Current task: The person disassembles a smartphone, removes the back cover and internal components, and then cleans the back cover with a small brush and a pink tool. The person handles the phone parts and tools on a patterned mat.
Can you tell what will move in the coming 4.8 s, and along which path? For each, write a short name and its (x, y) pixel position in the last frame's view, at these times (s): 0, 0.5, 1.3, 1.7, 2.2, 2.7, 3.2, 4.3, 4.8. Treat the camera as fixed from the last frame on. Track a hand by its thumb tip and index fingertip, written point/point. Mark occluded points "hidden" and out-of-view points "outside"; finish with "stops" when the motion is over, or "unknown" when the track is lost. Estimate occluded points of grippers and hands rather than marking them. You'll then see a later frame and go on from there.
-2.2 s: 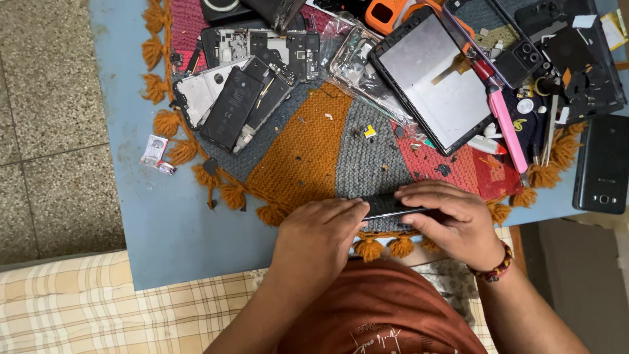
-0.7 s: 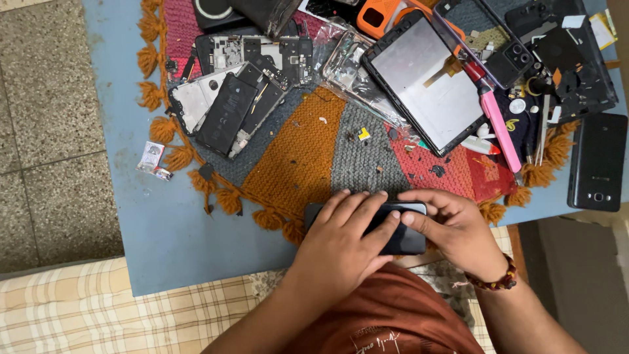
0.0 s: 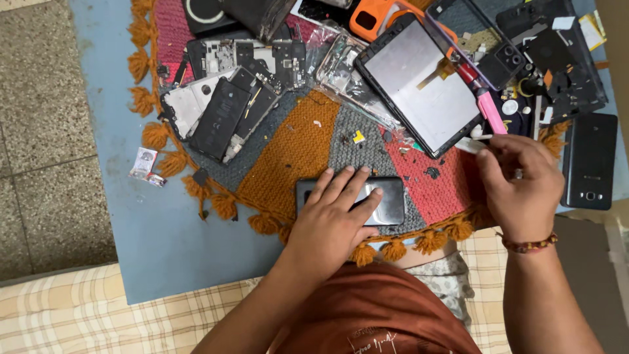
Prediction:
black smartphone: (351, 202) (350, 198) (346, 197) (344, 197) (343, 198) (324, 201) (310, 201) (272, 204) (269, 211)
tablet display panel with orange ribbon cable: (420, 85) (420, 85) (420, 85) (420, 85) (420, 85) (412, 80) (418, 78) (395, 195) (384, 198)
left hand: (377, 235)/(378, 192) (374, 232)/(377, 189) (373, 231)/(374, 187) (368, 229)/(371, 189) (367, 224)/(369, 189) (352, 227)/(352, 191) (339, 227)/(335, 190) (305, 230)/(292, 190) (289, 242)/(279, 199)
right hand: (482, 148)/(493, 141) (491, 242)/(474, 230) (403, 264)/(401, 257) (404, 276)/(409, 274) (425, 167)/(442, 128) (408, 144)/(447, 83) (429, 128)/(452, 92) (445, 208)/(429, 194) (426, 219)/(409, 199)

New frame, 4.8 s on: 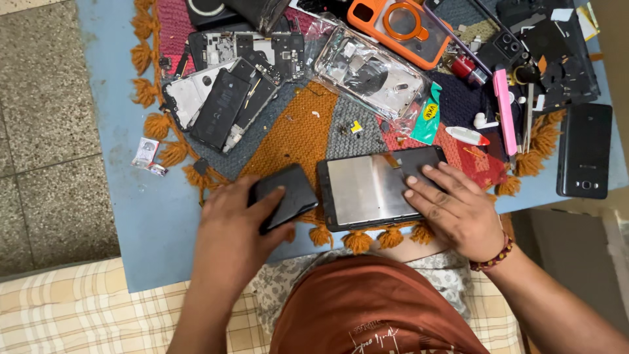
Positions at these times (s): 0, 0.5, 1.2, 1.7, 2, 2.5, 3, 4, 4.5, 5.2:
black smartphone: (269, 202) (309, 218) (339, 227) (339, 215) (341, 202) (342, 199) (338, 195) stops
tablet display panel with orange ribbon cable: (384, 188) (338, 181) (334, 183) (334, 188) stops
flat black phone battery: (219, 108) (219, 108) (219, 108) (219, 108) (219, 108) (219, 108) (223, 108) (227, 111) (228, 114) (243, 126)
left hand: (289, 232)/(279, 189) (329, 254)/(324, 209) (356, 265)/(358, 223) (362, 250)/(357, 209) (362, 233)/(353, 196) (332, 199)/(313, 177) (240, 129)/(218, 98) (251, 138)/(223, 101) (240, 125)/(224, 103) (257, 138)/(242, 114)
right hand: (425, 209)/(409, 189) (382, 221)/(362, 199) (404, 195)/(388, 184) (387, 179)/(371, 160) (389, 184)/(377, 169) (380, 205)/(377, 180) (375, 227)/(371, 181) (374, 221)/(372, 179) stops

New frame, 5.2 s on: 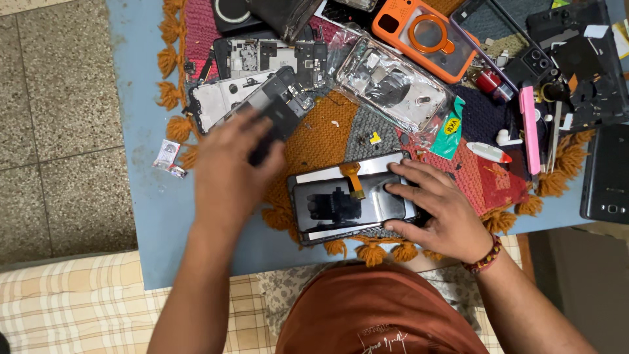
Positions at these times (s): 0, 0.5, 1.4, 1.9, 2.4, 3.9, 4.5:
flat black phone battery: (265, 133) (350, 202) (360, 204) stops
grey and black phone chassis: (274, 102) (274, 102) (274, 102) (264, 114) (246, 109) (254, 97) (291, 147)
phone screen with silver backplate: (228, 96) (228, 96) (228, 96) (228, 96) (228, 96) (255, 111) (298, 157)
left hand: (278, 145)/(266, 121) (357, 228)/(353, 204) (340, 239)/(337, 208) (281, 151)/(266, 124) (260, 139)/(232, 83) (264, 126)/(258, 63) (303, 176)/(302, 118)
right hand: (387, 229)/(389, 190) (390, 229)/(391, 190) (388, 225)/(390, 203) stops

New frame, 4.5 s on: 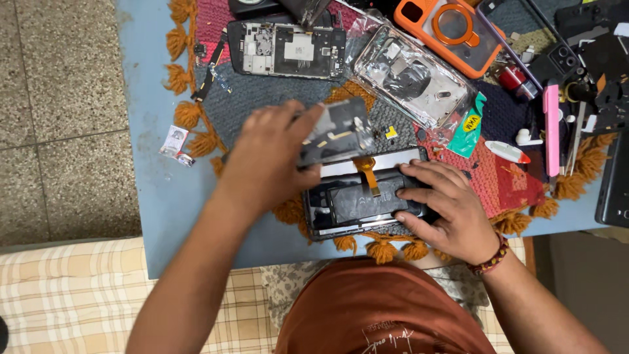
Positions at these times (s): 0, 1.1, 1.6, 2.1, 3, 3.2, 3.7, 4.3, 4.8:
grey and black phone chassis: (316, 136) (364, 131) (335, 110) (240, 109) (232, 112) stops
phone screen with silver backplate: (316, 148) (362, 142) (347, 140) (347, 140) (351, 133) (349, 134) (344, 136) (342, 135) (340, 155)
left hand: (316, 167)/(318, 107) (357, 164)/(364, 102) (334, 143)/(318, 83) (259, 140)/(219, 90) (336, 164)/(341, 103) (323, 165)/(332, 104) (293, 163)/(303, 110) (295, 173)/(306, 102) (278, 218)/(268, 141)
right hand: (398, 218)/(403, 196) (440, 172)/(443, 159) (436, 172)/(439, 158) (436, 173)/(439, 156) (459, 227)/(461, 206) (459, 226)/(460, 205) (464, 232)/(464, 233) (566, 131)/(558, 110) (536, 73)/(562, 47)

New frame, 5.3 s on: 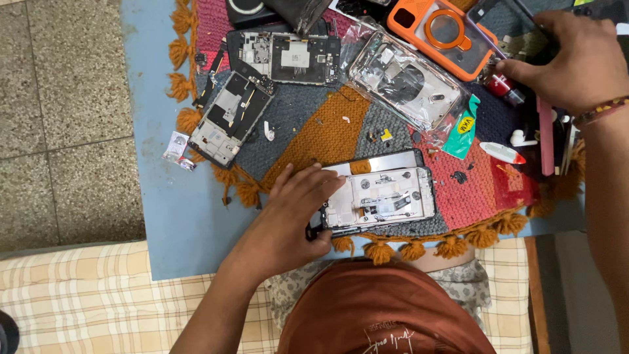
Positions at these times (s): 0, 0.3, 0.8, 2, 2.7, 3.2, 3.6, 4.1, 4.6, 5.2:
purple phone frame with camera lenses: (516, 34) (536, 28) (420, 184) (376, 212) (367, 192) (369, 192) (369, 192) (369, 192) (376, 195) (374, 193)
left hand: (327, 233)/(339, 180) (330, 240)/(336, 177) (341, 208)/(335, 153) (353, 254)/(325, 154) (328, 234)/(319, 176) (332, 231)/(330, 188) (331, 230)/(329, 187) (336, 231)/(330, 183) (340, 232)/(323, 163) (342, 232)/(324, 156)
right hand: (510, 74)/(549, 31) (529, 60)/(560, 16) (429, 197)/(414, 154) (409, 274)/(398, 198) (399, 224)/(378, 169) (399, 227)/(378, 170) (400, 227)/(383, 172) (397, 224)/(378, 174) (407, 229)/(391, 179) (406, 231)/(389, 181)

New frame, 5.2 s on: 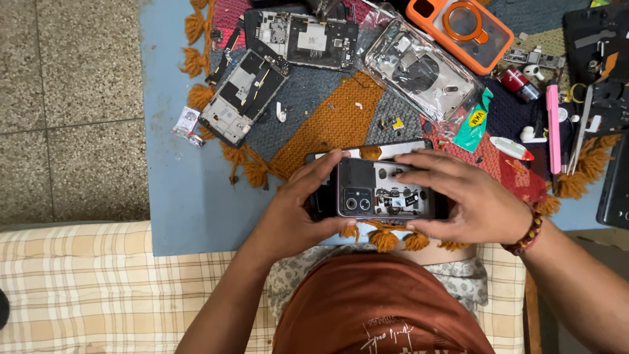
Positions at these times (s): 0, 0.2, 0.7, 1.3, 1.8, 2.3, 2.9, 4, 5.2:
phone screen with silver backplate: (389, 190) (389, 189) (390, 189) (391, 193) (388, 199) (402, 229) (418, 234) (387, 235) (389, 258)
purple phone frame with camera lenses: (388, 189) (389, 188) (390, 188) (390, 192) (383, 200) (397, 230) (415, 240) (387, 237) (393, 257)
left hand: (350, 227)/(337, 151) (347, 224)/(336, 150) (348, 224)/(337, 153) (356, 216)/(332, 156) (334, 206)/(320, 167) (342, 247)/(346, 208) (389, 275)/(393, 251) (357, 235)/(361, 224) (340, 247)/(354, 235)
right hand: (413, 230)/(400, 180) (415, 230)/(401, 179) (409, 228)/(400, 169) (410, 225)/(400, 169) (425, 222)/(431, 162) (454, 198)/(441, 186) (451, 202)/(440, 191) (422, 252)/(412, 242) (461, 237)/(446, 229)

